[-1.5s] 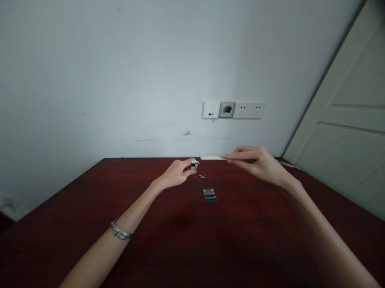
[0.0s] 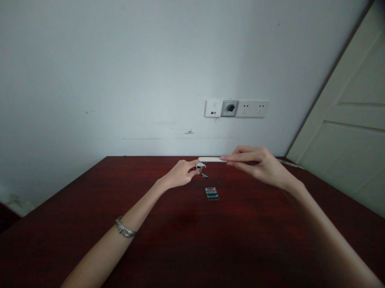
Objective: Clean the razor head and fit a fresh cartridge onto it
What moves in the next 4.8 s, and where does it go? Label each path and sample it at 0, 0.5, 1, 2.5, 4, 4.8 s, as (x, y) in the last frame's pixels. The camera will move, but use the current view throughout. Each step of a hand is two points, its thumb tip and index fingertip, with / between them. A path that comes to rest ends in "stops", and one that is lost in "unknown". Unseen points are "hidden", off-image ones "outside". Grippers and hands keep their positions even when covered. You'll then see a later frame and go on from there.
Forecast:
white long-handled cleaning brush: (224, 160) (231, 155) (223, 154) (229, 156) (223, 157) (224, 159)
left hand: (199, 172)/(202, 172) (201, 175)/(198, 172) (206, 179)/(202, 175) (202, 179)/(200, 175) (200, 177)/(199, 173) (198, 175)/(201, 175)
right hand: (231, 164)/(220, 160) (237, 159)/(228, 155) (227, 157)/(220, 152) (234, 159)/(226, 154) (228, 160)/(219, 154) (232, 162)/(219, 158)

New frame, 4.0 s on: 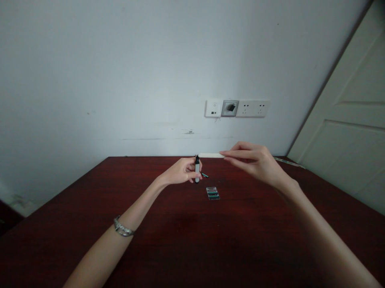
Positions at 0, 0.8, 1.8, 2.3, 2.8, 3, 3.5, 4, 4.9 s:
gray and black razor handle: (197, 169) (199, 168) (192, 164) (193, 157) (202, 165) (200, 165) (198, 168) (199, 170) (196, 168)
white long-handled cleaning brush: (224, 156) (225, 158) (230, 149) (236, 146) (231, 150) (228, 153) (229, 157) (226, 161) (224, 158)
left hand: (201, 176)/(200, 172) (199, 174)/(201, 175) (194, 171)/(193, 169) (198, 157)/(195, 160) (207, 166)/(204, 170) (205, 166)/(203, 171) (203, 169)/(200, 173) (203, 171)/(201, 175) (201, 168)/(198, 172)
right hand: (229, 159)/(220, 154) (233, 161)/(220, 158) (240, 155)/(226, 150) (245, 153)/(232, 147) (240, 157)/(225, 146) (238, 160)/(222, 149) (236, 163)/(222, 155) (234, 167)/(220, 159) (232, 165)/(218, 157)

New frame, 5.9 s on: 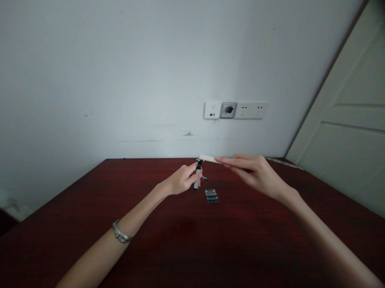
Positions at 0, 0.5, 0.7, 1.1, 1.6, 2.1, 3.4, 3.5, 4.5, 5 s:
white long-handled cleaning brush: (222, 162) (217, 171) (222, 163) (223, 166) (224, 169) (225, 170) (222, 167) (227, 163) (225, 164) (225, 166)
right hand: (230, 168)/(215, 159) (227, 174)/(211, 167) (230, 169)/(215, 160) (230, 170)/(216, 163) (233, 172)/(217, 166) (232, 173)/(218, 169) (224, 169)/(220, 168) (229, 166)/(225, 166) (224, 167)/(221, 167) (223, 168)/(220, 167)

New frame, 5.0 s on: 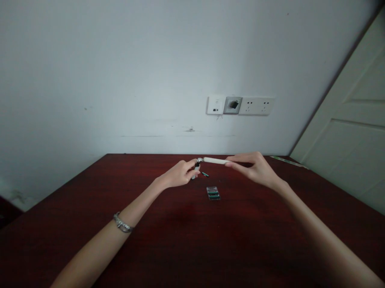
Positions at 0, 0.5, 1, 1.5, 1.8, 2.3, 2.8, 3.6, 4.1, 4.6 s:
white long-handled cleaning brush: (229, 162) (226, 161) (224, 166) (218, 176) (215, 178) (215, 176) (223, 168) (209, 180) (210, 175) (209, 179)
right hand: (227, 165)/(223, 164) (227, 164)/(217, 158) (226, 168)/(215, 163) (216, 171)/(215, 177) (212, 176)/(210, 182) (213, 177)/(209, 182) (220, 171)/(215, 174) (207, 181)/(204, 185) (207, 176)/(203, 181) (208, 179)/(205, 184)

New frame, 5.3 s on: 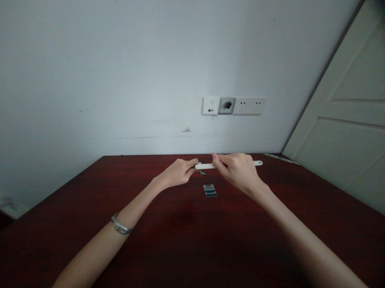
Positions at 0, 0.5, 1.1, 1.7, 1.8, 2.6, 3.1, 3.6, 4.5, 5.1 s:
white long-handled cleaning brush: (224, 166) (223, 165) (229, 160) (215, 162) (213, 163) (216, 177) (208, 172) (208, 166) (221, 162) (224, 158)
right hand: (214, 155)/(223, 170) (215, 154)/(225, 172) (219, 151)/(228, 168) (209, 155)/(206, 158) (207, 158)/(203, 160) (203, 162)/(201, 168) (202, 158)/(202, 170) (202, 162)/(203, 173) (213, 161)/(211, 165) (222, 158)/(210, 155)

